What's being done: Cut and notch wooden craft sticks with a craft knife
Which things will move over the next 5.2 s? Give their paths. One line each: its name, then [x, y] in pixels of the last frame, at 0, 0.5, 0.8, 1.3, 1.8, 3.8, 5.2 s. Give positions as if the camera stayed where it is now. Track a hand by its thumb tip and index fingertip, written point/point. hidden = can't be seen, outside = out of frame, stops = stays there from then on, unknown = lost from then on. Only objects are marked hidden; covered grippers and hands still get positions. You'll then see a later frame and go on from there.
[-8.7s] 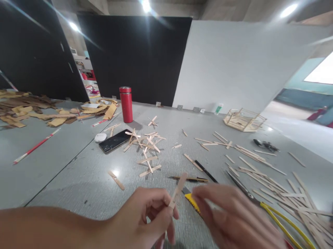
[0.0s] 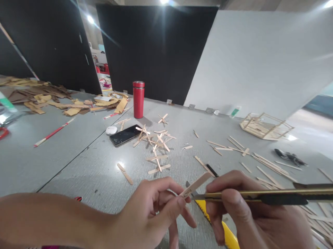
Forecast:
slim gold and black craft knife: hidden [265, 199] [257, 195] [246, 190] [239, 190] [250, 197] [255, 221]
left hand: [191, 195]/[191, 205] [191, 197]/[188, 208] [192, 197]/[188, 208] [187, 195]/[187, 197] [185, 192]/[194, 186] [184, 196]/[190, 193] [182, 191]/[190, 188]

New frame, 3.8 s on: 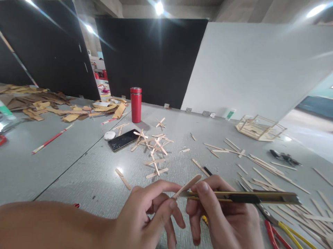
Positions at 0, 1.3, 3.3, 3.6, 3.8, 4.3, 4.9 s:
wooden craft stick: [180, 192] [179, 190] [191, 209] [194, 211] [195, 210] [194, 210] [187, 210]
slim gold and black craft knife: [237, 197] [242, 220] hidden [257, 228] [267, 232] [272, 236] [266, 231]
left hand: [178, 199]/[185, 196] [177, 194]/[185, 191] [180, 217]/[194, 201] [184, 220]/[204, 210] [182, 219]/[201, 217] [176, 221]/[198, 229] [166, 210]/[177, 201]
right hand: [196, 179]/[193, 200] [201, 186]/[195, 204] unknown

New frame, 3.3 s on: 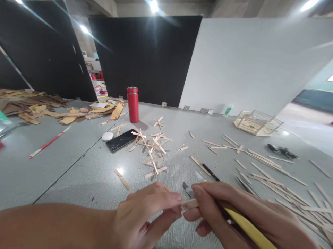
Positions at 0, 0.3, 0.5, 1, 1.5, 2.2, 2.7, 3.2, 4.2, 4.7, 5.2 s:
wooden craft stick: [186, 205] [189, 207] [190, 206] [190, 206] [182, 206] [189, 205] [184, 204] [179, 220] [182, 225] stops
slim gold and black craft knife: hidden [251, 220] [260, 224] [265, 227] [258, 223] [265, 221] [269, 220] [252, 219] [226, 240] [223, 247] outside
left hand: [177, 213]/[187, 197] [181, 216]/[196, 205] [179, 216]/[195, 213] [173, 218]/[194, 224] [164, 207]/[172, 198] [178, 227]/[194, 219] [174, 208]/[186, 194] [173, 208]/[169, 217] outside/[192, 232] outside/[193, 234] outside/[189, 233]

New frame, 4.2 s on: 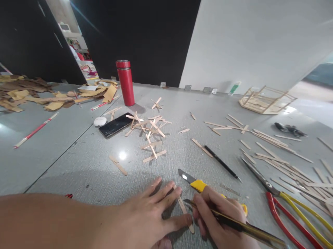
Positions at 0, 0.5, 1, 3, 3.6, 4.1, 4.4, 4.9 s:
wooden craft stick: [183, 207] [183, 208] [182, 208] [184, 206] [183, 204] [184, 204] [183, 204] [183, 201]
slim gold and black craft knife: [233, 223] [230, 231] [223, 237] [189, 200] [193, 195] [208, 197] [210, 202] [213, 198]
left hand: [173, 241]/[194, 214] [174, 248]/[195, 216] [176, 244]/[191, 215] outside/[193, 212] [183, 248]/[192, 211] [181, 247]/[192, 213] [181, 246]/[193, 212] [178, 240]/[196, 214]
right hand: [193, 195]/[201, 221] [191, 201]/[200, 222] [188, 204]/[199, 224] [186, 204]/[201, 219] [205, 200]/[199, 206] [207, 203]/[195, 189] [209, 210]/[195, 188] [215, 208]/[200, 193]

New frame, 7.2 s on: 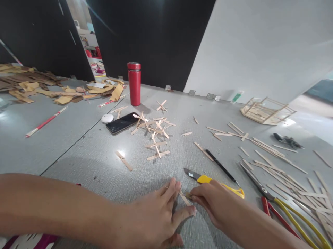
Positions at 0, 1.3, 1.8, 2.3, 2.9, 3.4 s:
slim gold and black craft knife: [191, 197] [187, 195] [188, 196] [187, 194] [185, 191] [194, 190]
left hand: [186, 241]/[194, 206] [186, 240]/[195, 202] [185, 239]/[195, 202] [184, 248]/[190, 205] [178, 225]/[193, 206] [174, 208]/[183, 199]
right hand: [204, 191]/[205, 205] [204, 203]/[188, 193] [210, 219]/[188, 193] [202, 215]/[184, 202] [203, 194]/[188, 188] [197, 185]/[202, 202]

